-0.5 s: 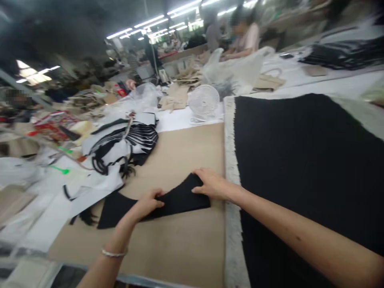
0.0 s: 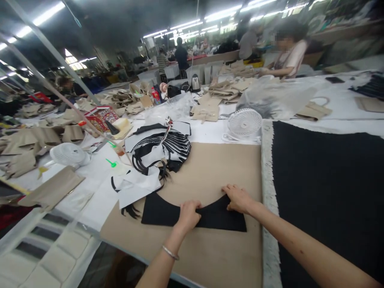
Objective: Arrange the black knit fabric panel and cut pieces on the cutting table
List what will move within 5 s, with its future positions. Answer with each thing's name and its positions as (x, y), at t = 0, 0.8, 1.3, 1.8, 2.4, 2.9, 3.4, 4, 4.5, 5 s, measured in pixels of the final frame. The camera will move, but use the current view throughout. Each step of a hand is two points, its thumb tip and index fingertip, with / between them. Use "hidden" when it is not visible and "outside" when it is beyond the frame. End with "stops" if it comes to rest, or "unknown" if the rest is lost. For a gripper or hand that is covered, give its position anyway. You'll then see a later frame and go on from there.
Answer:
stack of curved black fabric pieces: (202, 218) (203, 219) (204, 205) (198, 156) (165, 132) (167, 140) (165, 138) (166, 135) stops
left hand: (199, 217)/(204, 212) (197, 220)/(199, 210) (178, 214)/(185, 207) (169, 173)/(171, 169) (158, 146)/(158, 145) (158, 147)/(159, 146) (152, 145)/(155, 144) (158, 134)/(157, 127) stops
right hand: (232, 210)/(225, 193) (236, 205)/(234, 205) unknown

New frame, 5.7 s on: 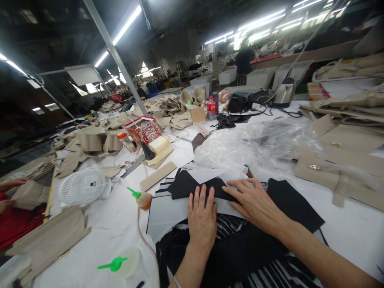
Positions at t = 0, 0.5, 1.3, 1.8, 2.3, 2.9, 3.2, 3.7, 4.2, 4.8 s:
small black fabric piece: (203, 186) (203, 186) (200, 186) (224, 175) (218, 182) (214, 190) (210, 188) stops
curved white fabric piece: hidden hidden hidden (210, 179) (205, 178) (202, 178) (180, 189) stops
left hand: (212, 204)/(213, 188) (171, 195)/(161, 192) (180, 178)/(178, 174) (221, 204)/(223, 190) (214, 193)/(210, 181) (199, 184)/(204, 186) (171, 184)/(168, 178) (208, 188)/(199, 178) (200, 184)/(200, 178) (204, 190)/(199, 178)
right hand: (231, 200)/(222, 189) (229, 197)/(221, 184) (226, 196)/(220, 185) (218, 181)/(220, 181) (216, 183)/(220, 187) (212, 192)/(213, 185) (214, 191)/(212, 186) (213, 186)/(212, 185) stops

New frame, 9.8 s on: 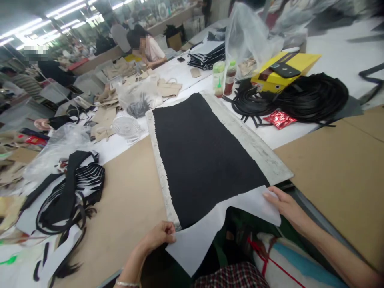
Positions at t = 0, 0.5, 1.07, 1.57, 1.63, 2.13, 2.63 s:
curved white fabric piece: (217, 218) (221, 204) stops
left hand: (174, 240)/(173, 236) (175, 208)/(174, 207) (176, 204)/(176, 200) (197, 217)/(202, 208) stops

